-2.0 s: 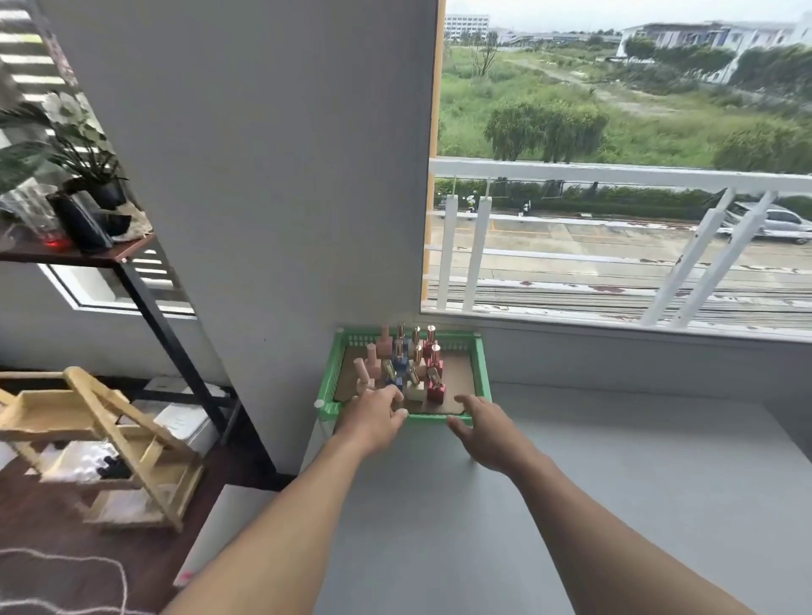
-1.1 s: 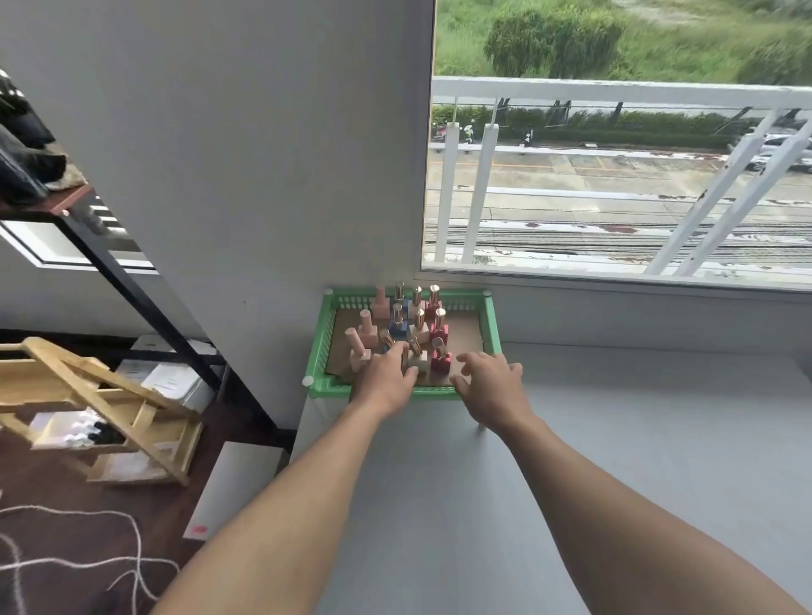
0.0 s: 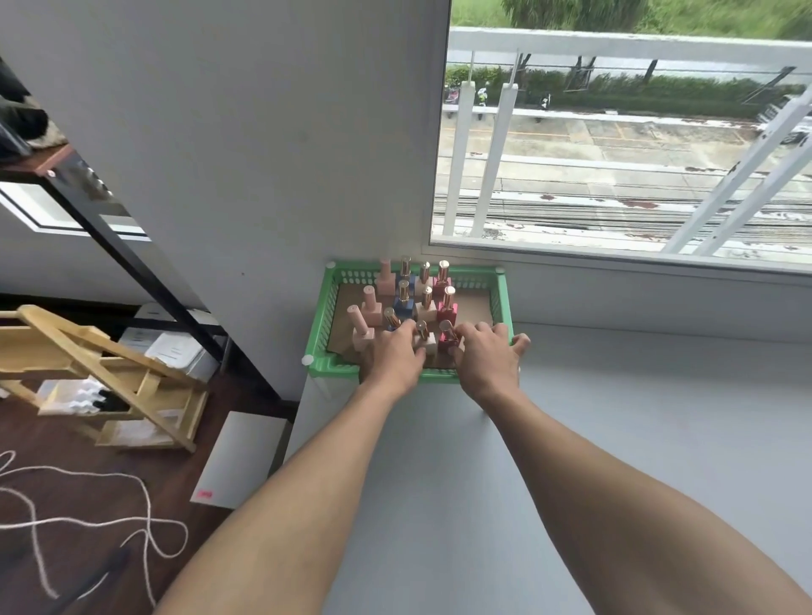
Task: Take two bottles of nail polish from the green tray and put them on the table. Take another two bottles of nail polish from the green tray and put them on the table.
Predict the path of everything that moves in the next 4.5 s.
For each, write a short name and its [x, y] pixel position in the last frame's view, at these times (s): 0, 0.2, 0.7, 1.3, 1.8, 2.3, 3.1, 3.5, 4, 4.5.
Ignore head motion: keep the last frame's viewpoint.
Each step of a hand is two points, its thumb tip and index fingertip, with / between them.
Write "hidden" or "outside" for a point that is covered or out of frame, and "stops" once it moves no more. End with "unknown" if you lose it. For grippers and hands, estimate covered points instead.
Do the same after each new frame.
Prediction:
red nail polish bottle: [447, 340] [452, 340] [491, 340] [660, 424] [726, 529] [700, 599] outside stops
cream nail polish bottle: [426, 340] [430, 340] [448, 331] [612, 405] [678, 530] [653, 595] outside outside stops
left hand: [419, 340]/[415, 339] [425, 341]/[418, 335] [445, 336]/[440, 322] [604, 406]/[591, 387] [676, 530]/[651, 521] [637, 583]/[640, 591] outside/[625, 612] outside/[617, 599] [588, 522]/[580, 499] [460, 426]/[457, 417]
right hand: [457, 342]/[457, 335] [463, 341]/[460, 337] [506, 346]/[497, 338] [683, 434]/[666, 419] [779, 570]/[736, 520] outside/[713, 601] outside outside/[695, 599] [711, 552]/[669, 515] [539, 435]/[522, 413]

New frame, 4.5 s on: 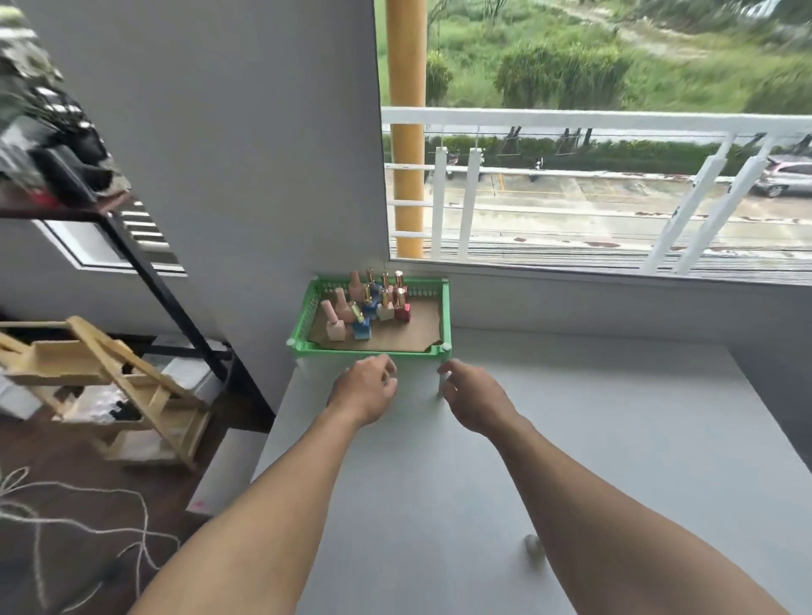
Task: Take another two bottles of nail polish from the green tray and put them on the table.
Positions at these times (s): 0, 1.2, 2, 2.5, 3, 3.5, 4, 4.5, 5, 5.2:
blue nail polish bottle: [360, 327] [360, 327] [364, 328] [392, 327] [453, 386] [457, 481] [467, 535] stops
pale pink nail polish bottle: [335, 327] [332, 325] [335, 320] [355, 322] [402, 380] [408, 479] [411, 529] stops
left hand: [393, 376]/[392, 373] [329, 328]/[325, 318] [335, 327]/[330, 322] [355, 332]/[352, 327] [408, 380]/[394, 389] [414, 484]/[408, 488] [411, 525]/[406, 539] [420, 533]/[406, 542] [418, 539]/[409, 543] [412, 538]/[414, 544]
right hand: [447, 379]/[440, 368] [365, 330]/[369, 320] [368, 331]/[369, 323] [396, 331]/[395, 322] [461, 392]/[457, 381] [471, 495]/[462, 481] [483, 547]/[472, 531] [483, 550]/[471, 534] [493, 561]/[475, 523] [502, 563]/[480, 521]

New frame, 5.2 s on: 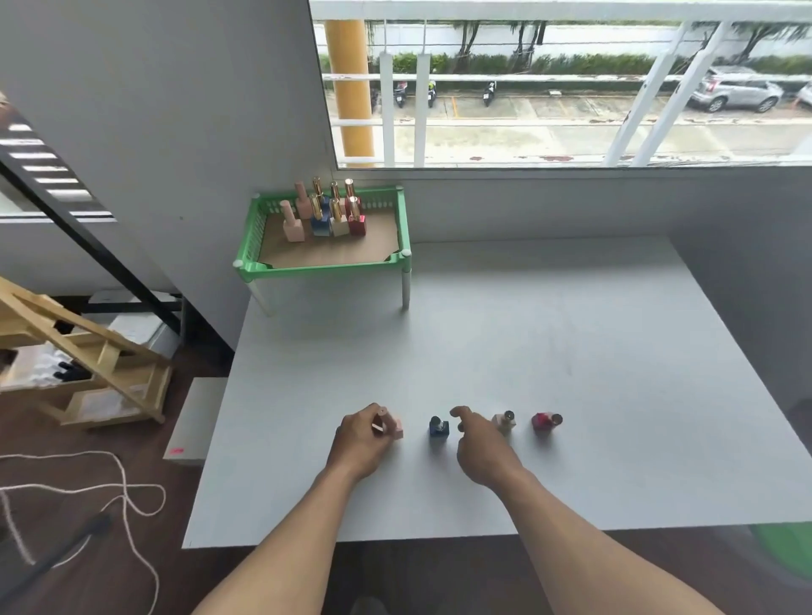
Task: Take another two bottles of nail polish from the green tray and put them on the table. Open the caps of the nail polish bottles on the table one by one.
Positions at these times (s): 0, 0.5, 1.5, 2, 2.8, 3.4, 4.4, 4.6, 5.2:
pale pink nail polish bottle: [392, 427] [410, 375] [427, 325] [428, 329] [428, 342] [429, 349] [412, 356] [403, 360] [378, 383]
left hand: [390, 432]/[392, 436] [423, 380]/[413, 382] [430, 333]/[427, 319] [434, 334]/[428, 325] [432, 345]/[428, 337] [433, 355]/[432, 346] [415, 363]/[413, 354] [406, 363]/[402, 355] [383, 389]/[377, 383]
right hand: [475, 440]/[452, 411] [468, 372]/[461, 349] [464, 307]/[457, 299] [470, 309]/[460, 305] [460, 320]/[464, 327] [458, 334]/[465, 338] [436, 345]/[443, 344] [424, 345]/[432, 346] [390, 368]/[386, 363]

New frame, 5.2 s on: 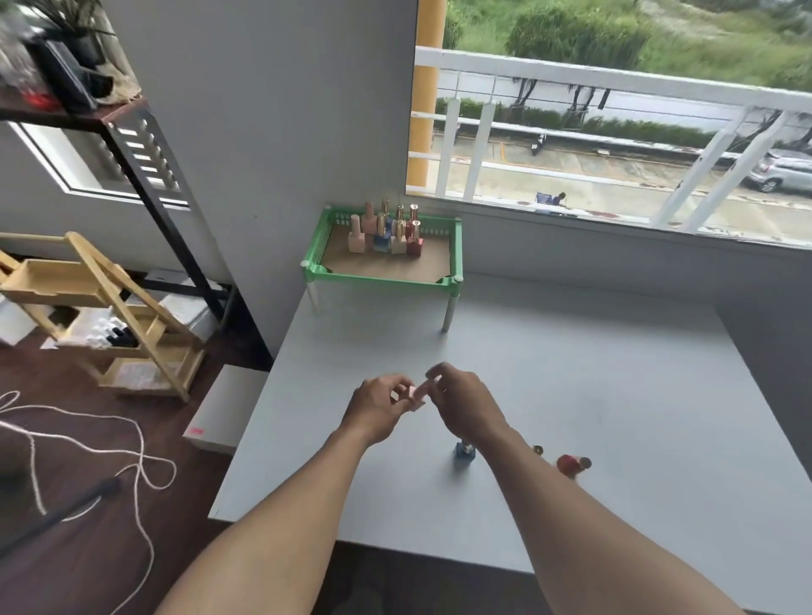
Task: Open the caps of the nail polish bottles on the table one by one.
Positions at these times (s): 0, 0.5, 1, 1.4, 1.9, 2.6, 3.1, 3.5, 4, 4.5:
blue nail polish bottle: [464, 451] [464, 451] [464, 451] [464, 451] [464, 451] [468, 449] [492, 408] [498, 384] [495, 385] [494, 398]
pale pink nail polish bottle: [415, 396] [392, 425] [381, 429] [384, 433] [395, 432] stops
left hand: [421, 401]/[415, 395] [400, 431]/[392, 429] [390, 438]/[386, 433] [394, 423]/[379, 436] [432, 476]/[429, 469] [469, 453]/[465, 451] [494, 414]/[487, 414] [502, 385]/[488, 386] [502, 387]/[487, 381] [495, 399]/[486, 391]
right hand: [433, 381]/[428, 377] [407, 414]/[402, 415] [389, 419]/[389, 422] [398, 430]/[400, 421] [467, 489]/[465, 492] [501, 480]/[496, 484] [512, 401]/[520, 375] [532, 372]/[520, 362] [538, 372]/[530, 367] [527, 382]/[529, 377]

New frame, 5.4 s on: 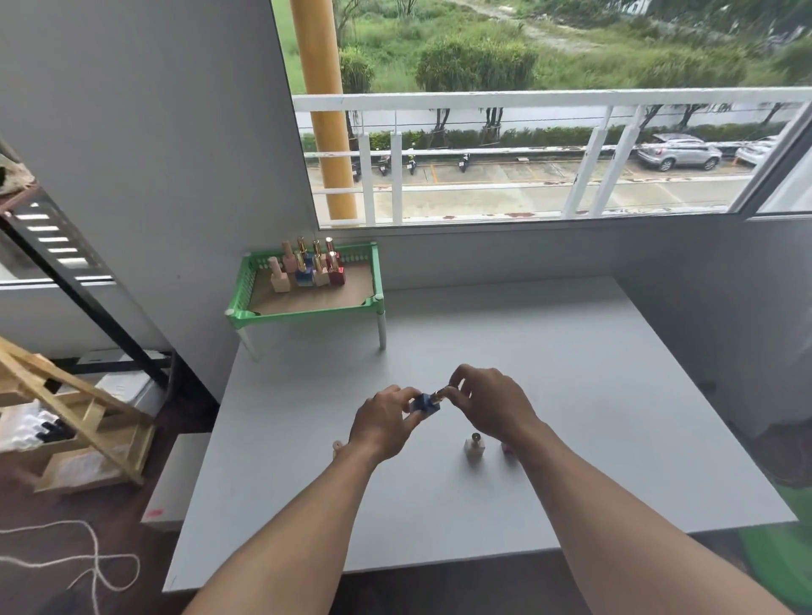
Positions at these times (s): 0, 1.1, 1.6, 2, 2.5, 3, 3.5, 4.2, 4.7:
blue nail polish bottle: [428, 403] [421, 411] [420, 416] [412, 430] [396, 449] [383, 448] [385, 448] hidden hidden
left hand: [432, 405]/[423, 401] [422, 416]/[419, 411] [417, 422]/[417, 418] [414, 433]/[411, 429] [394, 464]/[393, 451] [377, 468]/[385, 456] [384, 473]/[385, 483] [469, 465]/[463, 441] [481, 446]/[476, 447]
right hand: [447, 385]/[454, 387] [442, 391]/[448, 385] [442, 397]/[446, 399] [430, 413]/[429, 413] [405, 437]/[404, 437] [386, 439]/[388, 439] [401, 445]/[404, 439] [504, 476]/[508, 469] [506, 476]/[508, 479]

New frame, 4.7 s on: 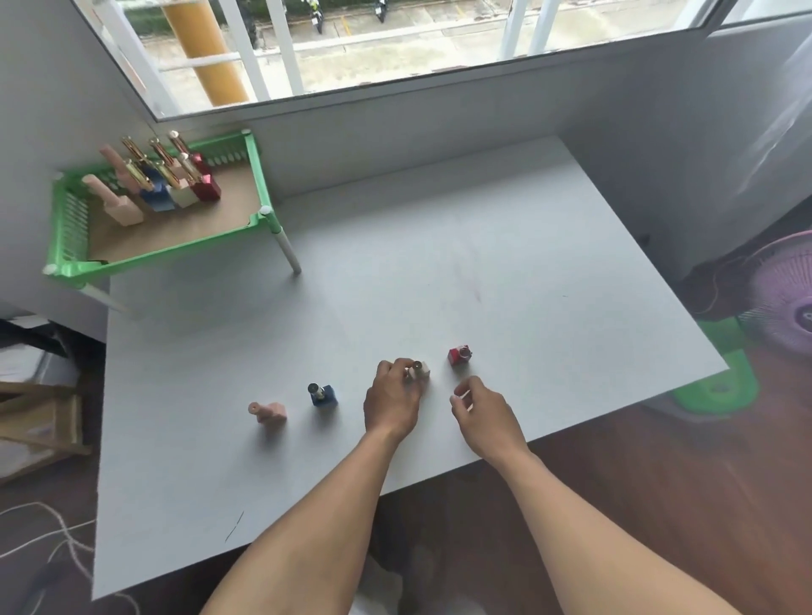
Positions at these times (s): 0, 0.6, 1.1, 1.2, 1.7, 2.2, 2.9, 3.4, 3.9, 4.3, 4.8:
cream nail polish bottle: [419, 372] [396, 353] [379, 349] [377, 352] [370, 371] [369, 375] [372, 367] [384, 369] [391, 370] [391, 371] [393, 378]
left hand: [424, 367]/[419, 368] [401, 355]/[397, 350] [378, 355]/[375, 342] [375, 358]/[373, 346] [367, 373]/[368, 360] [365, 378]/[366, 365] [373, 372]/[370, 361] [385, 373]/[382, 361] [393, 373]/[390, 364] [394, 375]/[391, 366] [395, 381]/[393, 372]
right hand: [453, 394]/[456, 395] [399, 349]/[407, 314] [405, 336]/[395, 322] [406, 338]/[394, 324] [399, 352]/[408, 360] [385, 357]/[397, 358] [388, 354]/[399, 349] [398, 352]/[411, 358] [404, 359]/[412, 356] [404, 359]/[415, 354] [405, 363]/[419, 367]

